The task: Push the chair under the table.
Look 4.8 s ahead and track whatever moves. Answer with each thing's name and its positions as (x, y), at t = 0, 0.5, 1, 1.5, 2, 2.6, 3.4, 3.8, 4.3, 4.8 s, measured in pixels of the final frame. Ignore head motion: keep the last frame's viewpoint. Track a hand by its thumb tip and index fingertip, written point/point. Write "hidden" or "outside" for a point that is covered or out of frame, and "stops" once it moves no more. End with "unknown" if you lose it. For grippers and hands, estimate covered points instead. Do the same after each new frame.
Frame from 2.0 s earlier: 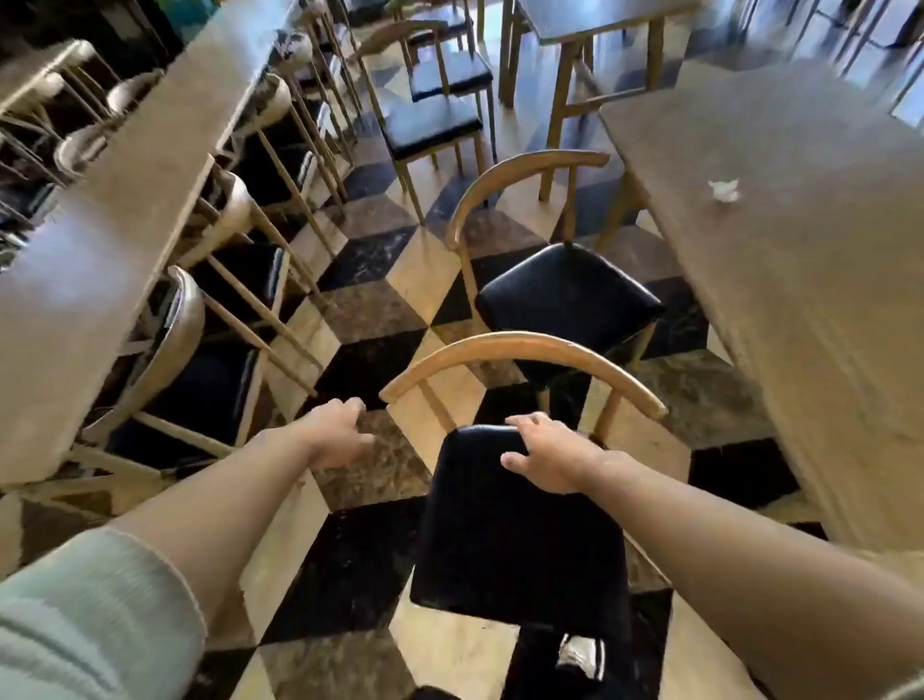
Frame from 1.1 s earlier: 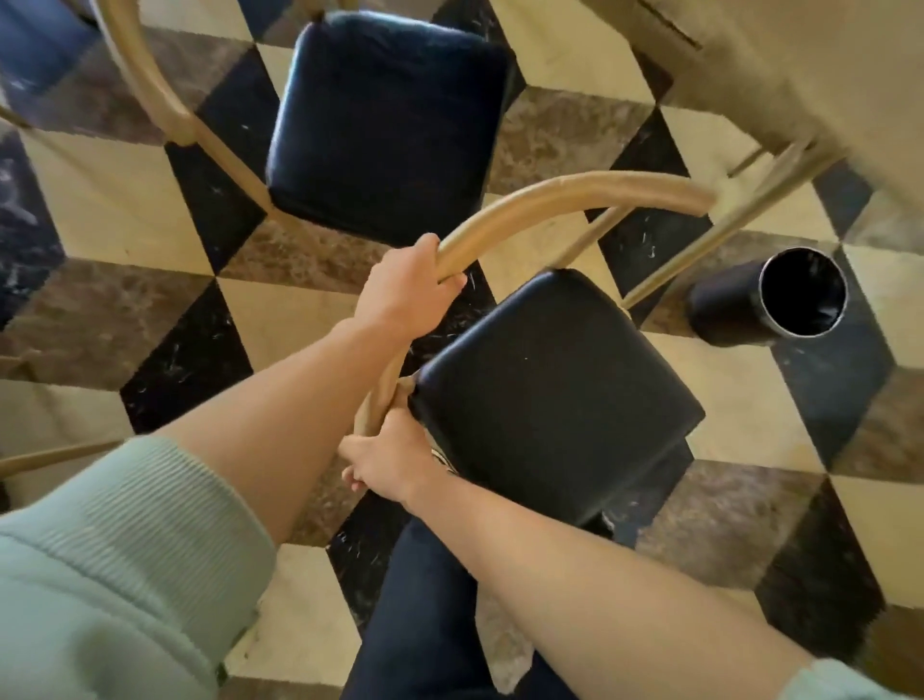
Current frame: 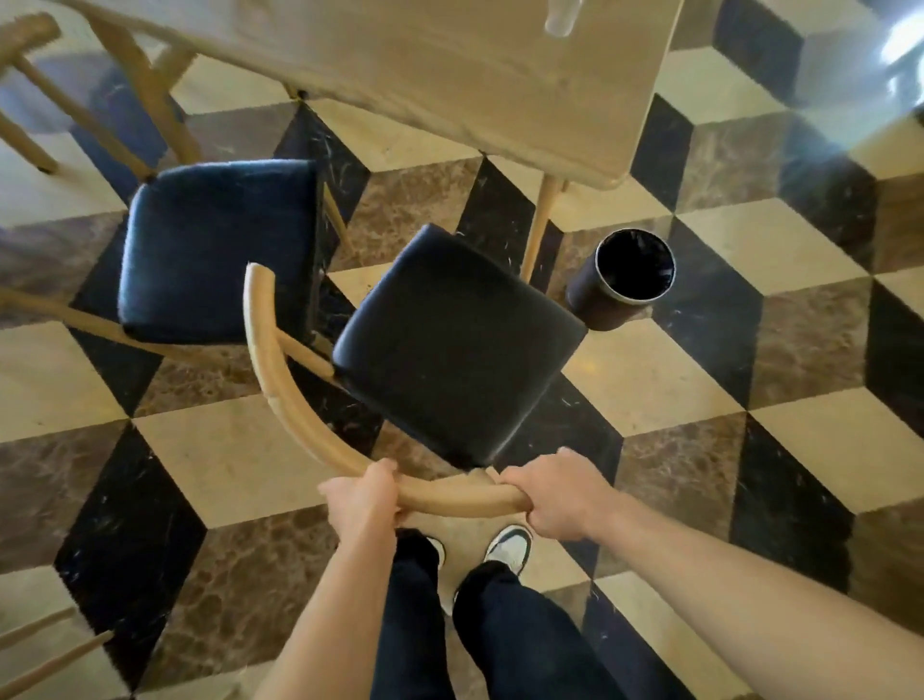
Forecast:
wooden chair with black seat: (450, 349) (452, 348) (409, 317) (398, 283) (423, 225) (426, 215) (411, 198) (393, 186) stops
wooden chair with black seat: (217, 253) (217, 253) (217, 253) (217, 253) (217, 253) (217, 253) (217, 253) (217, 253) (175, 245) (128, 163)
left hand: (389, 465)/(358, 479) (307, 367)/(292, 384) (272, 373)/(252, 384) (273, 321)/(250, 332) (322, 199)/(305, 221) (329, 165)/(312, 180) (176, 127)/(183, 162) outside outside outside
right hand: (528, 507)/(504, 495) (533, 501)/(525, 493) (496, 413)/(489, 405) (516, 346)/(506, 341) (552, 251)/(541, 250) (557, 217)/(549, 218) (340, 173)/(339, 187) (50, 177)/(74, 176) outside outside

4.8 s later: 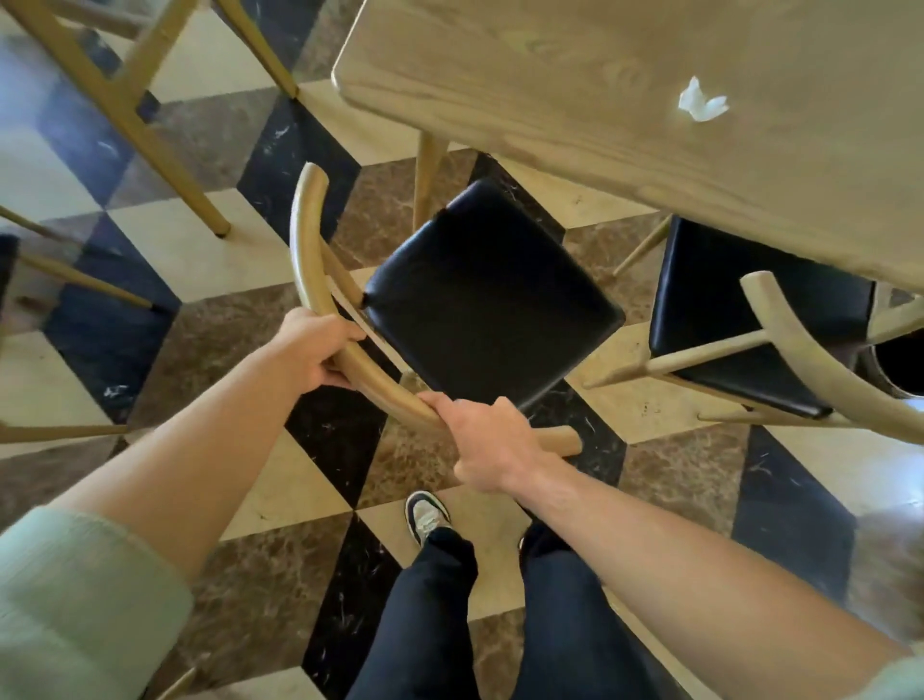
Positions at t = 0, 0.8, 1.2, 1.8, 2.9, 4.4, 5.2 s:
wooden chair with black seat: (484, 300) (513, 269) (522, 246) (498, 211) stops
left hand: (364, 339)/(344, 328) (515, 269)/(486, 272) (501, 254)/(478, 300) outside outside outside outside
right hand: (460, 455)/(425, 392) (631, 315)/(620, 312) (577, 320)/(572, 285) (65, 259)/(79, 226) outside outside outside

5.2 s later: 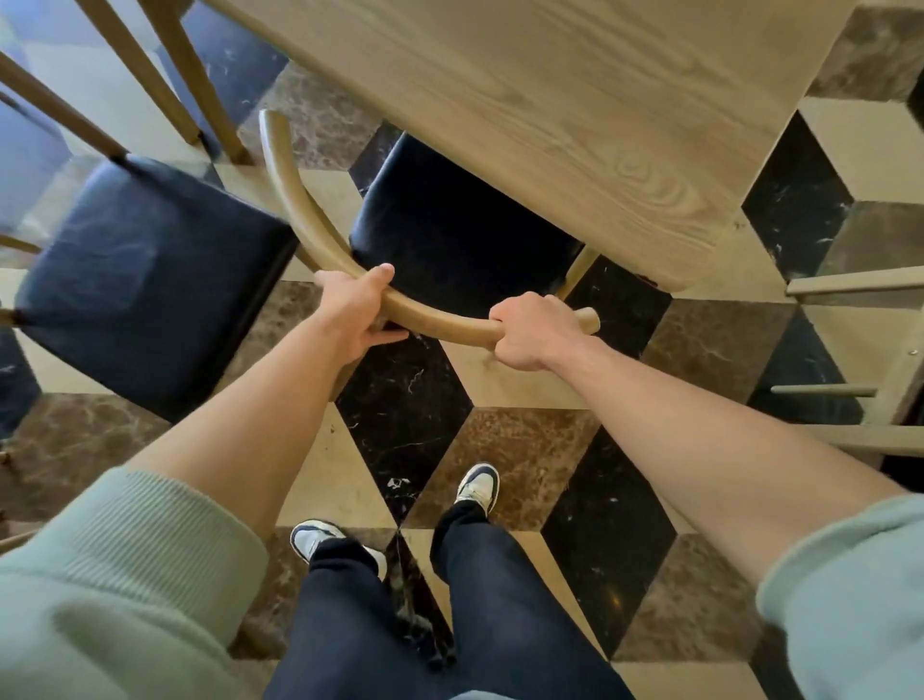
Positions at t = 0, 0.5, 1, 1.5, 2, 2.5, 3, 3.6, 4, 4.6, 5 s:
wooden chair with black seat: (455, 238) (462, 217) (442, 202) stops
wooden chair with black seat: (152, 281) (152, 281) (152, 281) (165, 253) (183, 283) (161, 176) (256, 165) (301, 129) (305, 106) (339, 142) (339, 142)
left hand: (390, 274)/(347, 273) (174, 258)/(187, 299) outside outside outside outside outside (30, 24)/(25, 45) outside outside outside
right hand: (503, 344)/(498, 338) (271, 283)/(279, 242) outside outside outside outside (33, 210)/(28, 205) (149, 124)/(148, 117) outside/(26, 36) outside outside

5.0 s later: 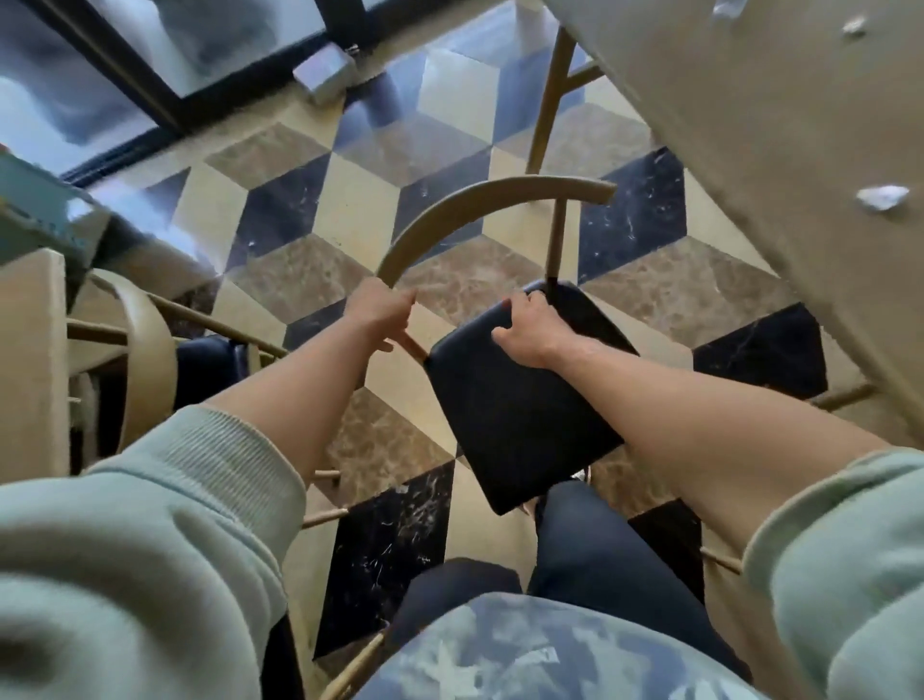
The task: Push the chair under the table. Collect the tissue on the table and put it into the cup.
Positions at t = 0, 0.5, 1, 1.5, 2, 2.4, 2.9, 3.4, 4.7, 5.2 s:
wooden chair with black seat: (523, 390) (557, 369) (541, 337) (575, 261) (669, 286) (691, 316) (701, 334) (703, 330) hidden hidden
left hand: (413, 290)/(405, 309) (472, 211)/(469, 204) (432, 194)/(435, 184) (448, 205)/(434, 206) (622, 258)/(605, 260) (645, 282)/(626, 284) (658, 296)/(628, 303) (668, 286)/(622, 317) outside outside
right hand: (495, 327)/(513, 299) (375, 267)/(411, 260) (347, 264)/(381, 259) (464, 290)/(467, 279) (686, 343)/(682, 334) (705, 370)/(703, 360) (714, 401)/(703, 387) (716, 377)/(705, 367) outside outside

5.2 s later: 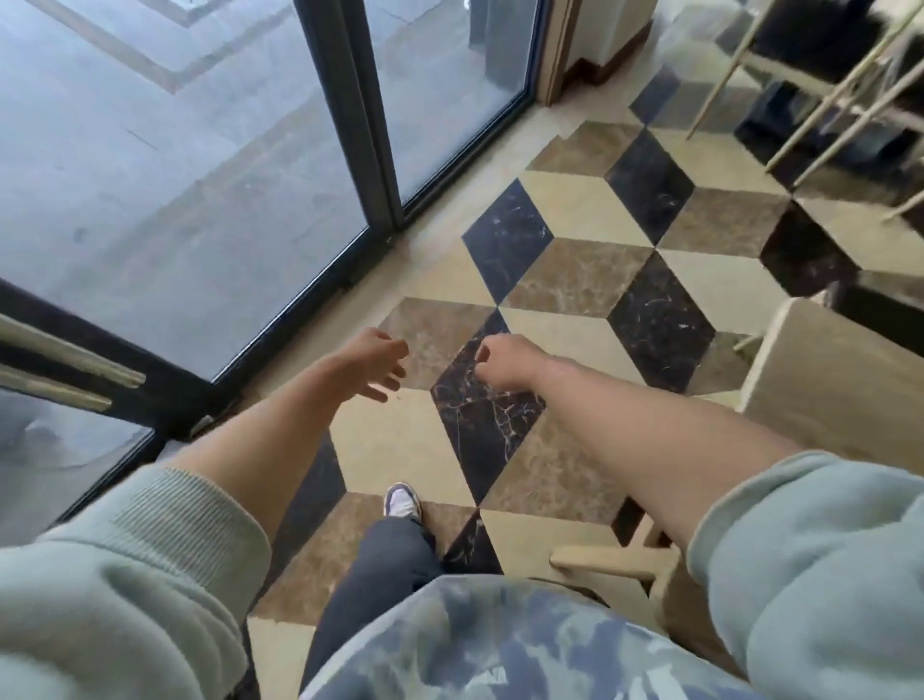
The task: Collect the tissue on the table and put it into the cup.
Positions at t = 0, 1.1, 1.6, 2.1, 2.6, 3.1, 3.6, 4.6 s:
wooden chair with black seat: (881, 315) (881, 315) (881, 315) (881, 315) outside outside outside outside
left hand: (403, 352)/(404, 363) (780, 42)/(776, 64) outside outside outside outside outside outside
right hand: (480, 369)/(485, 372) (795, 100)/(797, 103) outside outside outside outside outside outside

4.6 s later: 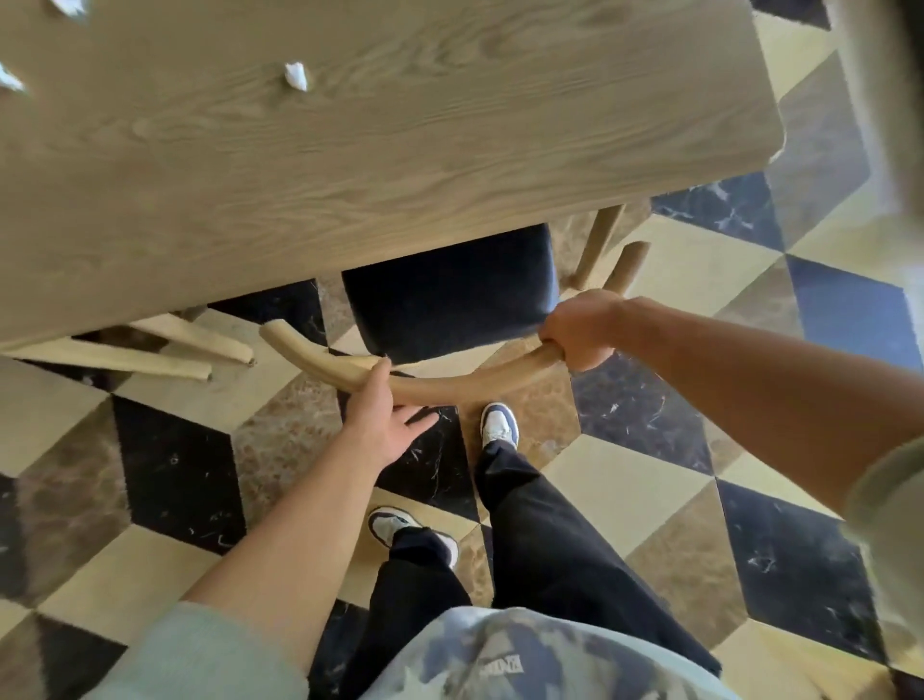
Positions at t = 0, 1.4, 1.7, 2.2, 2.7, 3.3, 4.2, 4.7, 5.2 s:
wooden chair with black seat: (450, 296) (343, 256) (343, 256) (343, 256) (343, 256) (343, 256) (343, 256) (343, 256) hidden
crumpled white tissue: (9, 78) (9, 78) (9, 78) (6, 61) hidden hidden hidden (133, 72) outside
crumpled white tissue: (68, 6) (68, 6) (68, 6) (68, 6) (152, 35) (252, 69) (176, 61) (125, 55) outside
small white tissue wad: (296, 75) (296, 75) (296, 75) (296, 75) (296, 75) (258, 63) (167, 63) (106, 63) outside
clear plastic cup: outside outside outside outside outside outside (268, 57) (177, 75) outside
left hand: (393, 363)/(388, 375) (71, 258)/(111, 273) (18, 228)/(28, 227) (6, 57)/outside outside (209, 102)/(224, 63) (197, 106)/(206, 93) (121, 39)/(105, 19) outside
right hand: (576, 353)/(569, 360) (284, 174)/(285, 183) (289, 127)/(307, 134) (186, 30)/(194, 42) (309, 0)/(325, 1) outside (246, 75)/(249, 16) (151, 84)/(158, 41) outside

